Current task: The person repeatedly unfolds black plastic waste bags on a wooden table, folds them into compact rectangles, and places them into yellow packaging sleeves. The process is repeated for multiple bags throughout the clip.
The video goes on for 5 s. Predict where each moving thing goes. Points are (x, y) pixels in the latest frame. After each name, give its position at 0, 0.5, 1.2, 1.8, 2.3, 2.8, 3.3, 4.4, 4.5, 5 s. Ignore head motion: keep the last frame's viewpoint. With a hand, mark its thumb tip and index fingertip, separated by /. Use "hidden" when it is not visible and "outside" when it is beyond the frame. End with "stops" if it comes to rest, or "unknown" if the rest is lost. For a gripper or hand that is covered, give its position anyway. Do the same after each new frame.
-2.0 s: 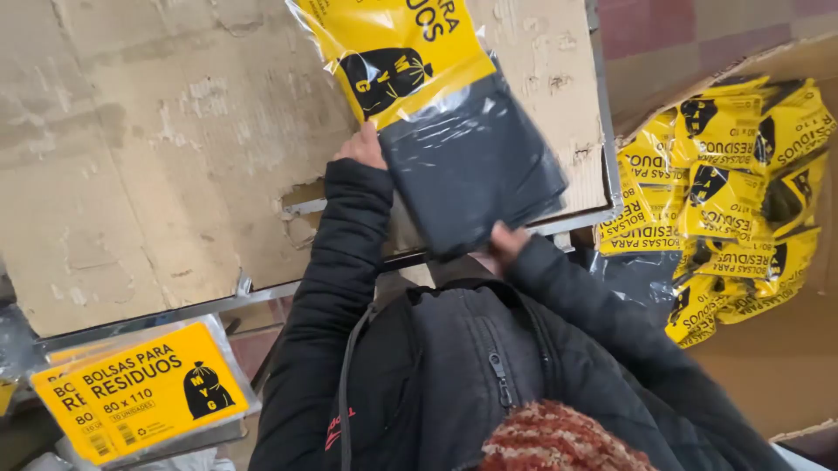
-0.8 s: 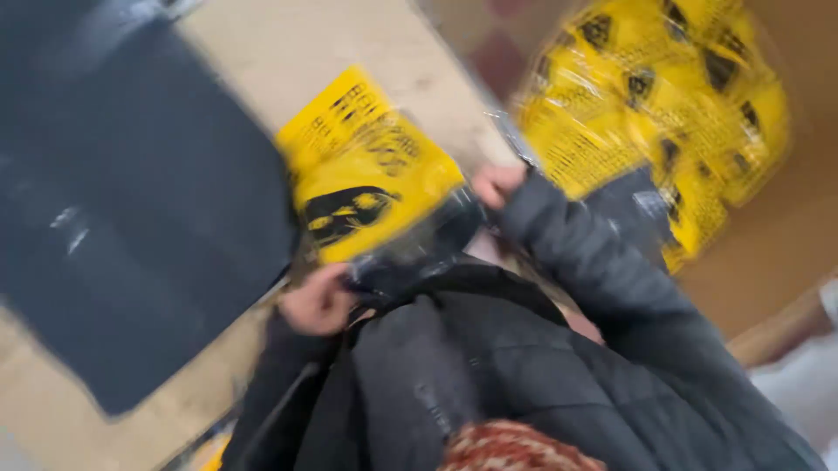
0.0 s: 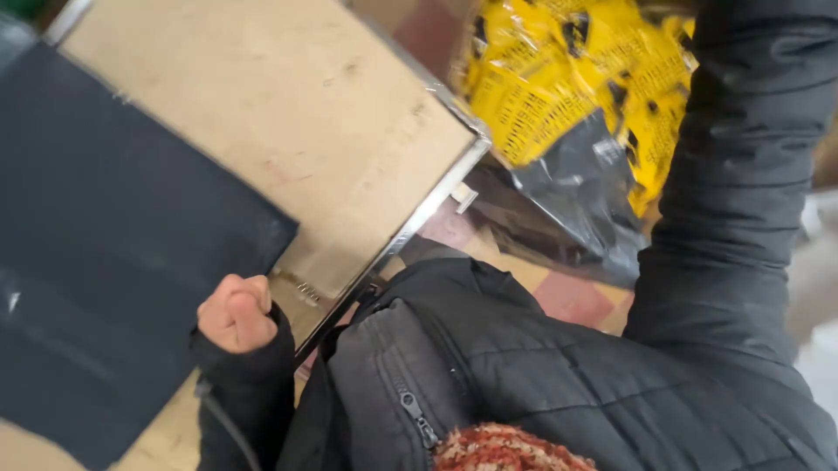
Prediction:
black plastic waste bags: (111, 249) (111, 249) (118, 209) (203, 270) (106, 216) (130, 162) (208, 174) (165, 213) (201, 219) (210, 221)
left hand: (248, 295)/(257, 310) (254, 346)/(284, 352) (220, 272)/(254, 260) (230, 403)/(219, 388) outside (164, 334)/(161, 339) (223, 339)/(212, 345) (62, 212)/(52, 193) (29, 253)/(54, 216) (69, 235)/(21, 225)
right hand: (611, 83)/(620, 72) (274, 83)/(273, 52) (108, 33)/(127, 32) (448, 76)/(455, 72) (350, 9)/(353, 12) (373, 125)/(374, 112) (402, 87)/(409, 72) outside (268, 15)/(253, 7) (247, 17)/(213, 7)

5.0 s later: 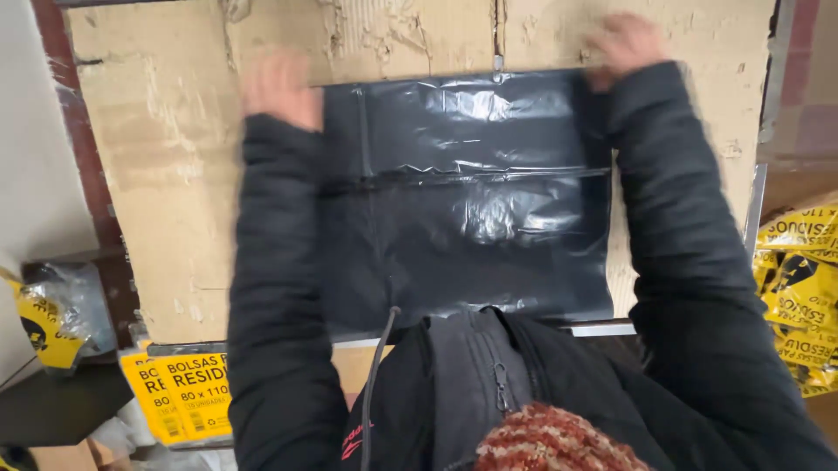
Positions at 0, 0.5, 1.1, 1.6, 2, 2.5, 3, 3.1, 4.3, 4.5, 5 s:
black plastic waste bags: (458, 196) (457, 201) (458, 176) (470, 163) (485, 170) (519, 155) (505, 172) (504, 181) (438, 220) (420, 242) (425, 281)
yellow packaging sleeve: (196, 395) (196, 395) (196, 395) (196, 395) (196, 395) (196, 395) (196, 395) (196, 395) (257, 318) (248, 317) (235, 333)
left hand: (320, 93)/(300, 57) (396, 105)/(394, 86) (335, 270)/(331, 260) (435, 155)/(417, 106) (391, 282)/(382, 239) (465, 207)/(462, 203) (456, 161)/(435, 134) (469, 171)/(448, 137) (348, 307)/(343, 312) (343, 304)/(324, 300) (343, 304)/(327, 300)
right hand: (600, 76)/(592, 51) (577, 97)/(571, 83) (607, 218)/(606, 209) (492, 147)/(505, 96) (488, 226)/(488, 188) (543, 207)/(521, 206) (524, 205)/(524, 192) (523, 203)/(532, 178) (481, 213)/(472, 188) (466, 228)/(467, 220) (454, 260)/(442, 238)

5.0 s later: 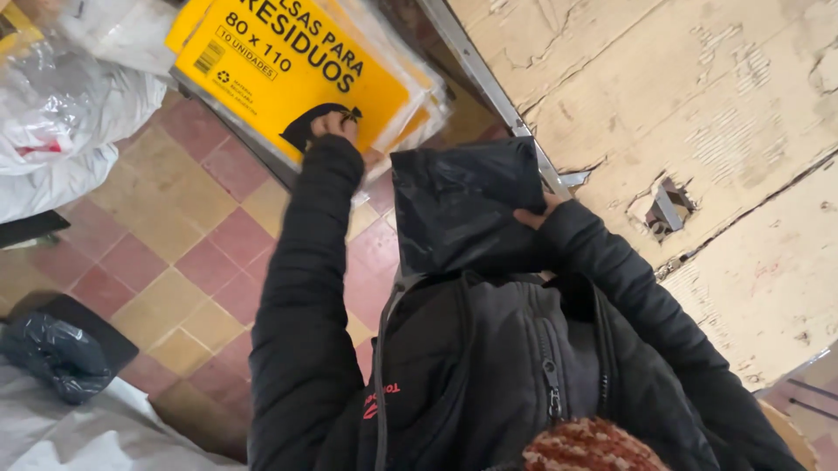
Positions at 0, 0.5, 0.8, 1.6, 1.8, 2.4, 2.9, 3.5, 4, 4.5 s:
black plastic waste bags: (469, 209) (476, 205) (468, 205) (547, 83) (568, 50) (803, 294) (709, 351) (617, 303) (625, 297) (667, 247)
yellow packaging sleeve: (291, 68) (298, 76) (303, 75) (348, 91) (472, 58) (808, 220) (781, 176) (782, 193) (789, 196) (794, 197)
left hand: (374, 155)/(364, 137) (365, 169)/(363, 157) (357, 158)/(346, 162) (408, 190)/(413, 186) (486, 196)/(489, 188) (658, 231)/(664, 230) (656, 197)/(659, 194) (677, 199)/(683, 195) (680, 209)/(690, 198) (685, 158)/(692, 152)
right hand: (516, 217)/(518, 192) (521, 215)/(520, 196) (514, 213)/(516, 192) (414, 135)/(414, 117) (492, 112)/(502, 96) (772, 278)/(788, 299) (677, 399)/(667, 398) (627, 360)/(633, 347) (630, 351)/(635, 336) (626, 297)/(622, 272)

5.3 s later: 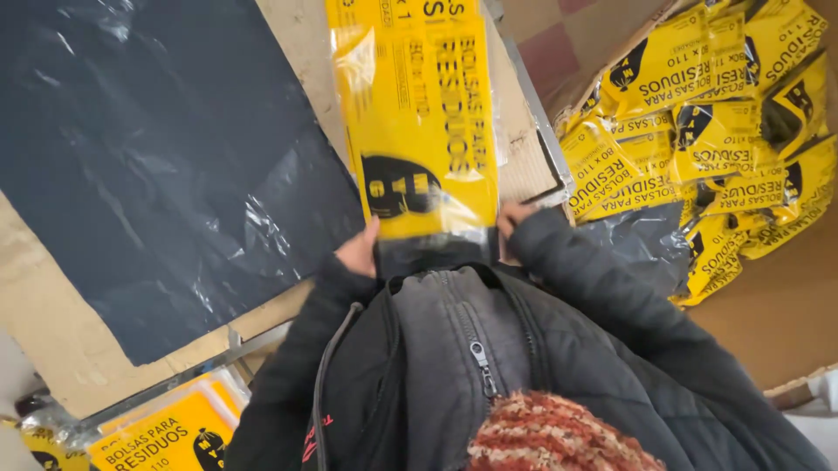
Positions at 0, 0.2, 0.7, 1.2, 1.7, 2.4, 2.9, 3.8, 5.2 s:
black plastic waste bags: (436, 249) (439, 225) (550, 192) (701, 147) hidden hidden hidden hidden hidden
yellow packaging sleeve: (422, 131) (420, 111) (444, 88) (789, 177) hidden hidden hidden hidden hidden
black plastic waste bags: (164, 170) (164, 170) (164, 170) (164, 170) (164, 170) (288, 104) (300, 60) (260, 46) (301, 155)
yellow packaging sleeve: (399, 13) (399, 13) (399, 13) (466, 71) (476, 52) stops
left hand: (395, 251)/(388, 216) (367, 210)/(373, 191) (462, 188)/(473, 177) (405, 197)/(395, 161) (330, 235)/(327, 249) (320, 264)/(337, 266) (253, 216)/(302, 182) (127, 199)/(78, 190) (209, 112)/(197, 92)
right hand: (501, 221)/(507, 222) (511, 198)/(514, 202) (461, 148)/(465, 108) (750, 184)/(771, 171) (530, 119)/(530, 116) (394, 69)/(387, 50) outside outside/(468, 20) outside

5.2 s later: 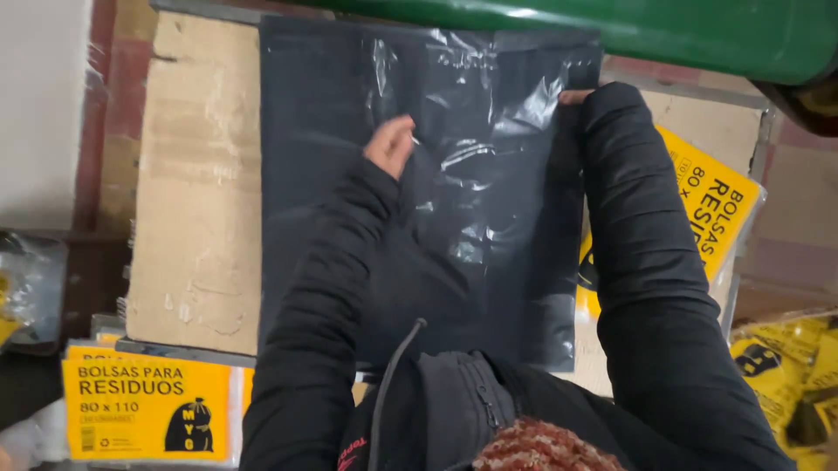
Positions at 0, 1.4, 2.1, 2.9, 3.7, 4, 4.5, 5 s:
black plastic waste bags: (426, 196) (431, 187) (435, 199) (444, 184) (453, 202) (419, 207) (579, 275) (543, 364)
yellow packaging sleeve: (700, 203) (700, 203) (700, 203) (700, 203) (700, 203) (700, 203) (700, 203) (643, 201)
left hand: (409, 138)/(409, 120) (274, 108)/(260, 103) (449, 208)/(453, 173) (359, 258)/(356, 253) (419, 204)/(404, 201) (440, 171)/(420, 154) (575, 205)/(583, 199) (560, 223)/(559, 217)
right hand: (561, 99)/(576, 83) (614, 121)/(621, 112) (436, 206)/(445, 167) (416, 266)/(419, 222) (490, 277)/(492, 277) (516, 251)/(530, 248) (632, 320)/(641, 294) (609, 407)/(604, 399)

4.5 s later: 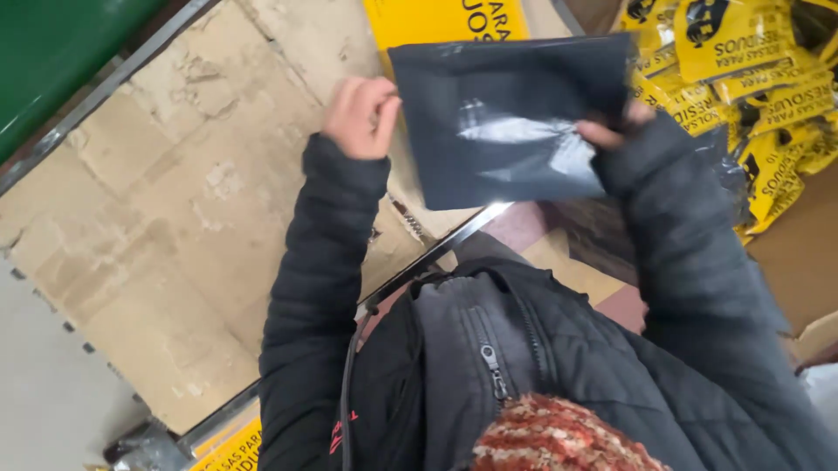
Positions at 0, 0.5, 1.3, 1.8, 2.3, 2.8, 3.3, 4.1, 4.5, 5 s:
black plastic waste bags: (511, 120) (551, 215) (544, 176) (543, 197) (553, 187) (548, 192) (538, 182) (452, 170) (448, 170) (476, 246)
yellow packaging sleeve: (445, 20) (451, 35) (440, 44) (442, 57) (447, 61) (442, 63) (447, 66) (424, 48) (389, 51) (445, 141)
left hand: (392, 98)/(388, 89) (447, 92)/(442, 87) (429, 135)/(435, 125) (458, 123)/(444, 122) (449, 116)/(438, 118) (437, 120)/(436, 124) (424, 143)/(418, 128) (380, 143)/(377, 135) (390, 163)/(381, 138) (427, 263)/(434, 236)
right hand: (544, 156)/(536, 123) (602, 233)/(598, 225) (599, 197)/(592, 188) (596, 217)/(591, 209) (609, 208)/(604, 193) (604, 206)/(600, 192) (595, 203)/(591, 193) (519, 101)/(515, 96) (505, 96)/(507, 103) (535, 206)/(541, 210)

